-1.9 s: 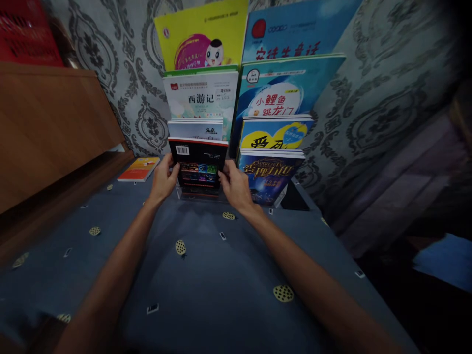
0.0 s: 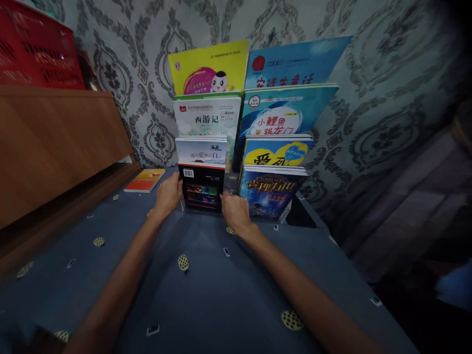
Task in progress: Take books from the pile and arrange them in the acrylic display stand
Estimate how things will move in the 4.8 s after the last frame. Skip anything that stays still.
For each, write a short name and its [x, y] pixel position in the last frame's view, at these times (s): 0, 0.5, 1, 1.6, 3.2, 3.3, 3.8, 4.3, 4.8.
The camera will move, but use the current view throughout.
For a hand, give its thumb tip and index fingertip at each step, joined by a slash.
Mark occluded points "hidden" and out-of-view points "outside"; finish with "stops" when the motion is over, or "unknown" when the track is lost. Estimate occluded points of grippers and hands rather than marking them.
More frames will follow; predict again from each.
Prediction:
orange and yellow book: [145, 181] [145, 181] [145, 181] [145, 181] hidden [146, 180] [147, 192] [148, 205] [150, 220]
right hand: [222, 195]/[223, 199] [223, 197]/[223, 199] [223, 198]/[224, 200] [224, 201]/[225, 201] [219, 243]/[211, 241] stops

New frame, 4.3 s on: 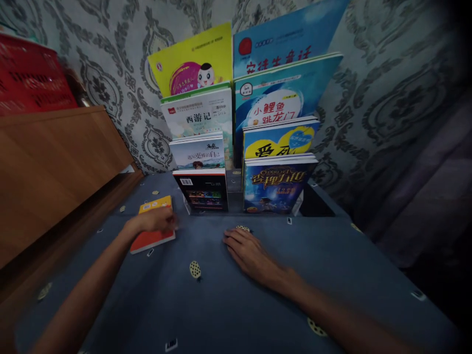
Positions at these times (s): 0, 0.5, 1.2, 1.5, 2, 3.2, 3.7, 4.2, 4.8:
orange and yellow book: [155, 214] [159, 229] [207, 278] [288, 308] [316, 316] [292, 317] [318, 338] [335, 340] [334, 322]
right hand: [229, 245]/[221, 246] [228, 248]/[222, 248] [277, 262]/[265, 255] [278, 270]/[264, 259] [266, 279]/[255, 256] [304, 267]/[311, 255] [342, 333]/[357, 321] [319, 320]/[308, 295] [260, 295]/[256, 252]

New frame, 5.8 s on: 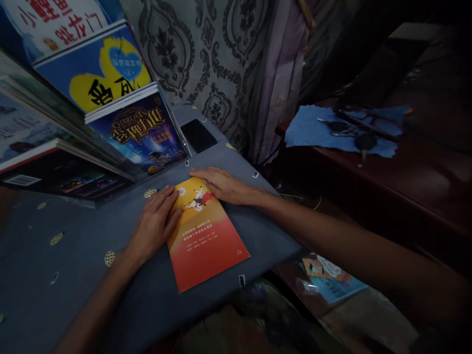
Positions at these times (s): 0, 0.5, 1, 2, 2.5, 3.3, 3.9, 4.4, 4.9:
orange and yellow book: [202, 230] [199, 230] [197, 228] [196, 229] [194, 239] [167, 216] [166, 207] stops
left hand: [180, 210]/[182, 192] [205, 209]/[209, 191] [223, 230]/[228, 214] [235, 271]/[237, 245] [203, 281]/[192, 247] [162, 219]/[165, 208] [196, 199]/[189, 191] [195, 197]/[190, 191] [193, 196]/[189, 194]
right hand: [203, 181]/[185, 175] [205, 179]/[190, 171] [205, 179]/[190, 179] [203, 183]/[190, 180] [178, 267]/[164, 250] [199, 184]/[190, 180] [209, 161]/[198, 161] stops

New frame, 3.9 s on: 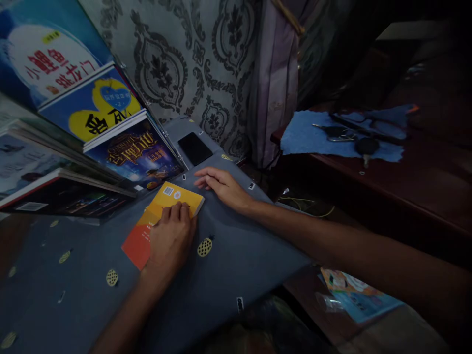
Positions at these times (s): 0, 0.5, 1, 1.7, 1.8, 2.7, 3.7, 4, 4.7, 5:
orange and yellow book: [162, 224] [163, 223] [163, 223] [168, 229] [167, 230] [160, 232] [156, 234] [156, 236] stops
left hand: [191, 215]/[185, 206] [190, 213]/[186, 206] [187, 212]/[185, 209] [167, 216]/[166, 208] [157, 220]/[157, 209] [178, 272]/[183, 251] [176, 276]/[179, 255] [166, 262]/[177, 245] [144, 218]/[144, 205] [146, 217]/[150, 205]
right hand: [202, 176]/[191, 177] [203, 177]/[191, 177] [202, 177]/[190, 178] [201, 195]/[190, 194] [200, 196]/[190, 196] [179, 206]/[170, 203] [178, 277]/[166, 229] [178, 279]/[166, 224] [183, 273]/[168, 230] [184, 272]/[166, 230]

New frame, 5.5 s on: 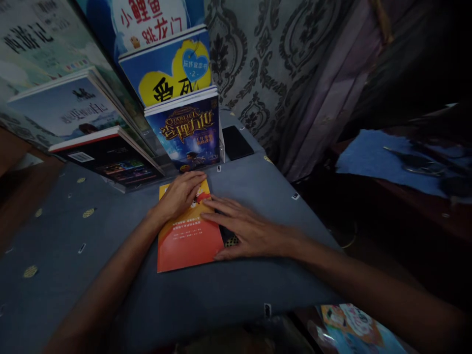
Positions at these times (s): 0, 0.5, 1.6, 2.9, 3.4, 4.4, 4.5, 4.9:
orange and yellow book: [188, 220] [187, 223] [182, 229] [189, 220] [192, 220] [185, 220] [182, 219] [171, 216]
left hand: [200, 185]/[210, 178] [202, 187]/[208, 178] [179, 237]/[190, 224] [172, 211]/[166, 194] [173, 211]/[164, 194] [159, 215]/[159, 196] [154, 214]/[155, 193] [150, 214]/[147, 186]
right hand: [215, 262]/[198, 216] [218, 256]/[198, 239] [183, 304]/[173, 274] [192, 201]/[187, 186] [196, 197]/[191, 185] [196, 196]/[201, 169] [195, 196]/[203, 166] [183, 211]/[184, 195]

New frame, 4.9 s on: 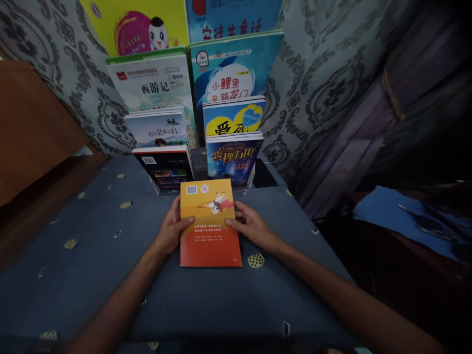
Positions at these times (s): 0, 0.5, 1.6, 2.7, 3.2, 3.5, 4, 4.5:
orange and yellow book: [209, 222] [209, 213] [202, 235] [203, 227] [202, 227] [200, 240] [214, 218] [213, 215]
left hand: [197, 215]/[188, 192] [192, 215]/[180, 187] [187, 237]/[189, 229] [184, 228]/[182, 223] [177, 209]/[177, 197] [186, 209]/[188, 210] [187, 197]/[193, 191] [186, 219]/[190, 205]
right hand: [225, 220]/[220, 207] [228, 218]/[225, 203] [234, 227]/[225, 216] [229, 220]/[220, 211] [227, 218]/[223, 217] [219, 228]/[219, 218] [240, 208]/[230, 194] [239, 222]/[230, 209]

